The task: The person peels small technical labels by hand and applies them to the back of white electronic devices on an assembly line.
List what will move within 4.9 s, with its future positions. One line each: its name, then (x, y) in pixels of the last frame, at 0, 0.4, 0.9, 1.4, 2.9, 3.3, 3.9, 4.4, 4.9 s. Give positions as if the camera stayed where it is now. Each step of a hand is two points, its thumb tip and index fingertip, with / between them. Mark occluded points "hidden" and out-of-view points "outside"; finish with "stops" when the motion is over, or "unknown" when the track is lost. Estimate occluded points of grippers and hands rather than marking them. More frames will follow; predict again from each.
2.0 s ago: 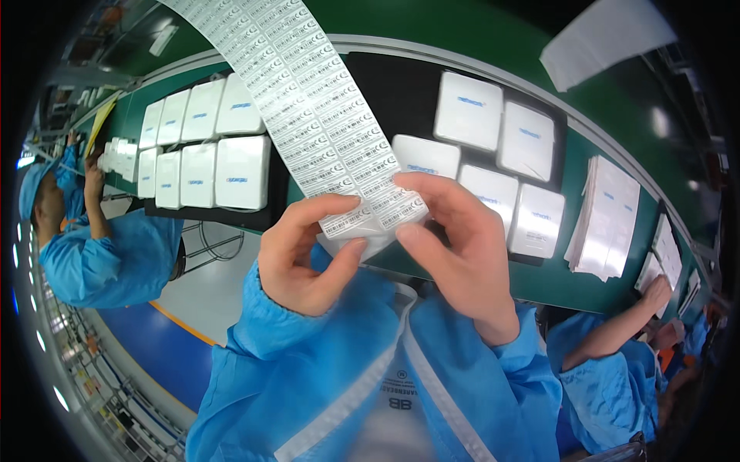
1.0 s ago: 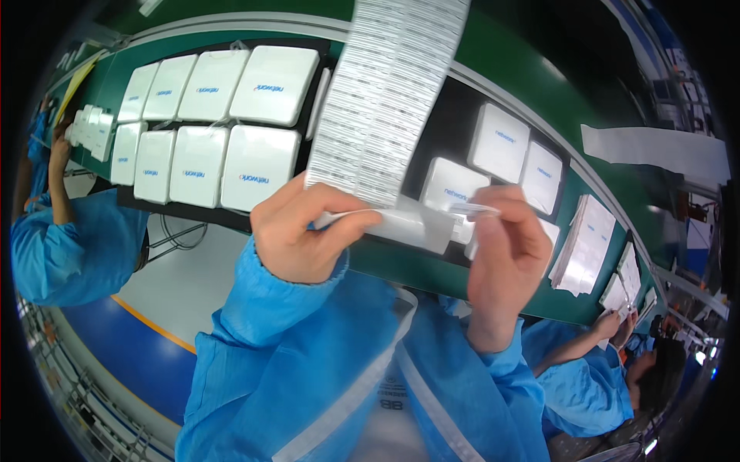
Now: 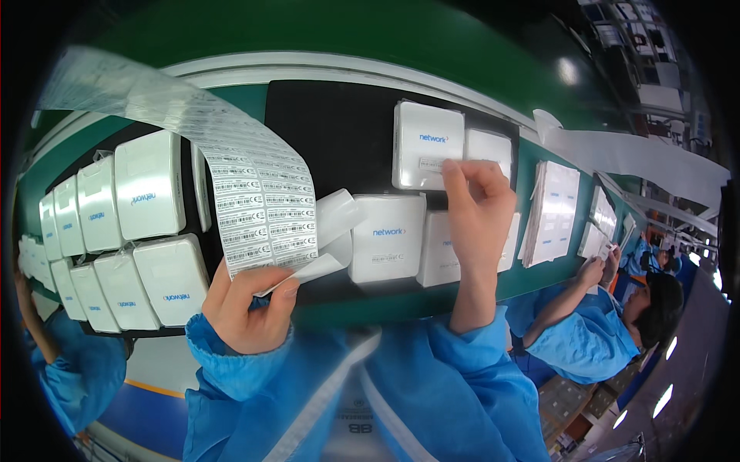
white square network device: (429, 147) (429, 147) (429, 147) (429, 147) (429, 147) (429, 147) (429, 147) (429, 147) (370, 177)
white square network device: (387, 238) (387, 238) (387, 238) (387, 238) outside outside stops
white square network device: (439, 248) (439, 248) (439, 248) (439, 248) (391, 71) outside outside stops
white square network device: (509, 243) (509, 243) (509, 243) (509, 243) (509, 243) (509, 243) (517, 194) (421, 8) (421, 8)
small barcode label: (432, 165) (430, 167) (430, 167) (430, 167) outside outside (586, 130) (502, 154) (402, 189)
left hand: (297, 277)/(281, 268) (290, 275)/(275, 269) (287, 278)/(274, 268) (285, 274)/(273, 269) (200, 4)/outside (367, 121)/(394, 83) (487, 223)/(532, 154) (428, 94)/(454, 23) (363, 227)/(352, 138)
right hand: (444, 166)/(447, 173) (441, 168)/(445, 173) (441, 168)/(445, 173) (445, 173)/(450, 172) (414, 122)/(430, 4) (375, 16)/outside (586, 149)/(587, 135) (512, 159)/(508, 158) (409, 193)/(419, 188)

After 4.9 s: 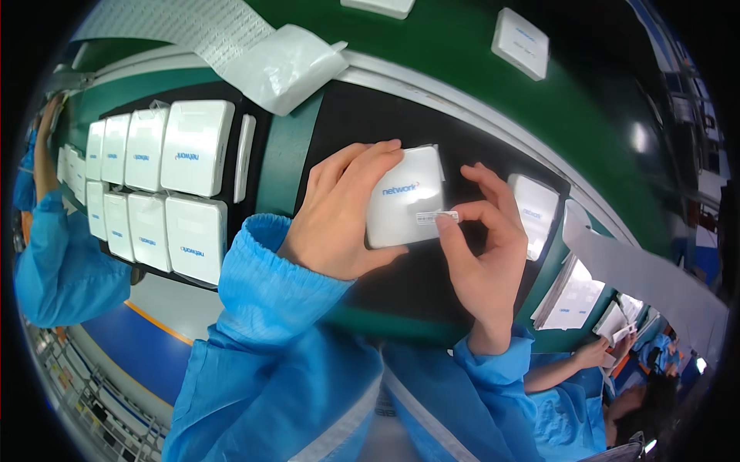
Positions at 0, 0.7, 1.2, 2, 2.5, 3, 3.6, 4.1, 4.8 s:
long strip of barcode labels: (220, 29) (220, 29) (220, 29) (220, 29) (220, 29) (220, 29) (348, 74) (333, 131) (325, 123)
white square network device: (404, 196) (389, 192) (388, 192) (385, 192) (391, 193) (409, 210) stops
small barcode label: (435, 216) (404, 221) (401, 219) (411, 214) (411, 218) (407, 212) stops
right hand: (441, 222)/(452, 220) (419, 232)/(429, 228) (419, 233)/(427, 226) (448, 242)/(449, 219) (427, 284)/(393, 231) (450, 269)/(467, 210) (399, 297)/(441, 204) (371, 288)/(410, 199) (370, 289)/(418, 204)

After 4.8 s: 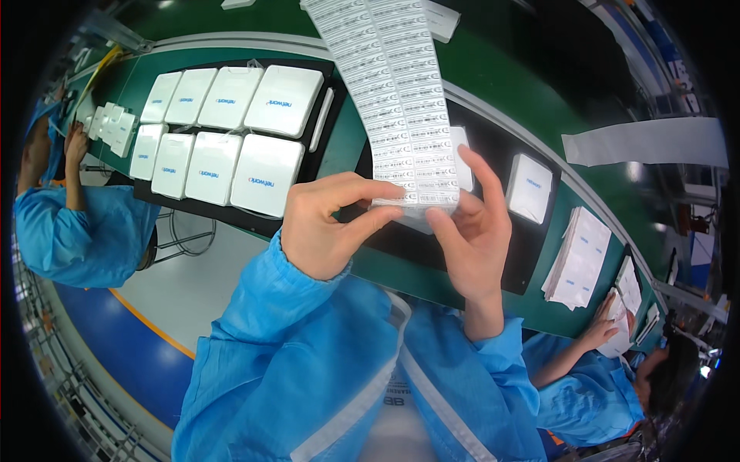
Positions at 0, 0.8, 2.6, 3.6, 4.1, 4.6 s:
long strip of barcode labels: (399, 98) (346, 59) stops
white square network device: (530, 188) (530, 188) (494, 183) (495, 184) (495, 183) (515, 180)
small barcode label: (436, 198) (559, 205) (492, 199) (496, 199) (497, 197) (513, 194)
left hand: (389, 218)/(394, 197) (397, 168)/(410, 118) (457, 216)/(488, 144) (460, 215)/(487, 147) (463, 211)/(484, 150) (455, 209)/(480, 148)
right hand: (428, 212)/(462, 147) (558, 219)/(559, 212) (501, 198)/(505, 207) (511, 214)/(512, 205) (504, 238)/(514, 192) (507, 247)/(523, 196)

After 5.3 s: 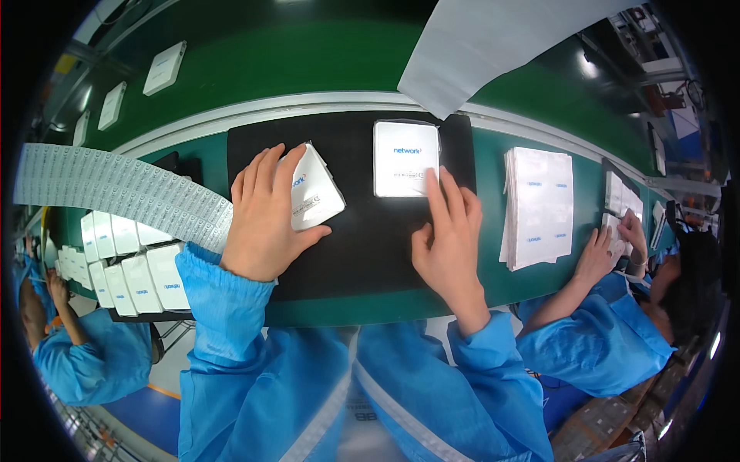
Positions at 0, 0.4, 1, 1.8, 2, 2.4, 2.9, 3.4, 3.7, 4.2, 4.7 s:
white square network device: (406, 159) (405, 161) (400, 225) (399, 268) (397, 279) (407, 296) (402, 310) (403, 340) (404, 348) (406, 347) (402, 341)
small barcode label: (409, 176) (407, 176) (401, 259) (399, 306) (395, 316) hidden hidden hidden (376, 360) (380, 362) hidden
left hand: (312, 229)/(301, 149) (307, 232)/(299, 153) (310, 227)/(300, 153) (375, 318)/(384, 300) (365, 335)/(380, 316) (361, 350)/(378, 325) (359, 348)/(380, 332) (357, 371)/(376, 358) (364, 373)/(377, 369) (356, 383)/(372, 361) (352, 373)/(371, 354)
right hand: (432, 229)/(435, 170) (416, 198)/(418, 121) (409, 282)/(427, 148) (405, 297)/(417, 238) (403, 306)/(402, 256) (403, 306)/(377, 288) (399, 314)/(383, 312) (399, 337)/(374, 357) (400, 343)/(377, 359) (394, 344)/(369, 360) (392, 333)/(379, 355)

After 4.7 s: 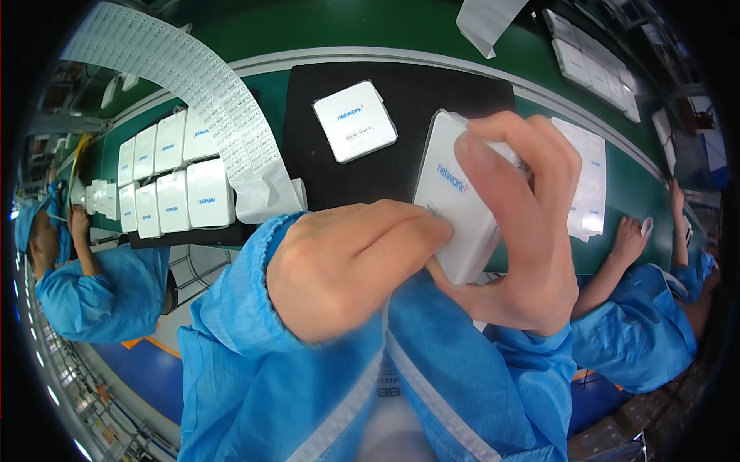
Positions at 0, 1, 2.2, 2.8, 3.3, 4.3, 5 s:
white square network device: (462, 194) (446, 199) (435, 205) (433, 210) (423, 214) (418, 246) (413, 240)
left hand: (398, 260)/(425, 222) (414, 243)/(421, 226) (397, 244)/(418, 232) (400, 249)/(410, 238) (396, 248)/(401, 243) (398, 273)/(395, 266) (395, 278)/(395, 270)
right hand: (445, 223)/(449, 143) (429, 249)/(443, 117) (423, 241)/(420, 120) (420, 244)/(429, 113) (405, 250)/(420, 106) (395, 278)/(407, 140) (397, 289)/(418, 129)

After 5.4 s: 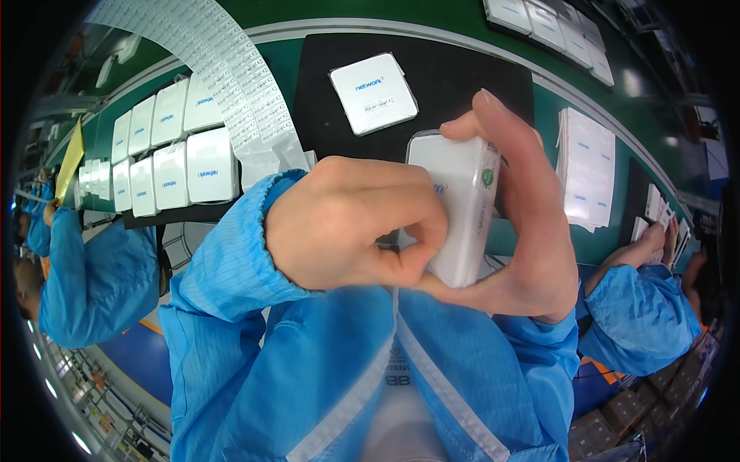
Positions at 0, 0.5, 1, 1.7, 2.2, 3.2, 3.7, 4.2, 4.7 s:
white square network device: (449, 206) (444, 207) (448, 209) (448, 194) (440, 174) (412, 136) (411, 134) (416, 133) (412, 128)
small barcode label: hidden hidden (432, 248) (429, 250) (416, 226) (418, 171) (416, 171) (420, 170) (418, 164)
left hand: (424, 254)/(422, 240) (438, 267)/(416, 245) (394, 224)/(376, 189) (420, 254)/(356, 87) (427, 243)/(334, 75) (385, 204)/(329, 101) (384, 202)/(330, 100) (387, 200)/(331, 99) (385, 195)/(331, 94)
right hand: (415, 256)/(461, 94) (413, 250)/(462, 103) (418, 298)/(545, 135) (410, 279)/(578, 228) (416, 232)/(540, 233) (425, 182)/(444, 100) (425, 177)/(442, 100) (426, 177)/(443, 101) (419, 174)/(441, 99)

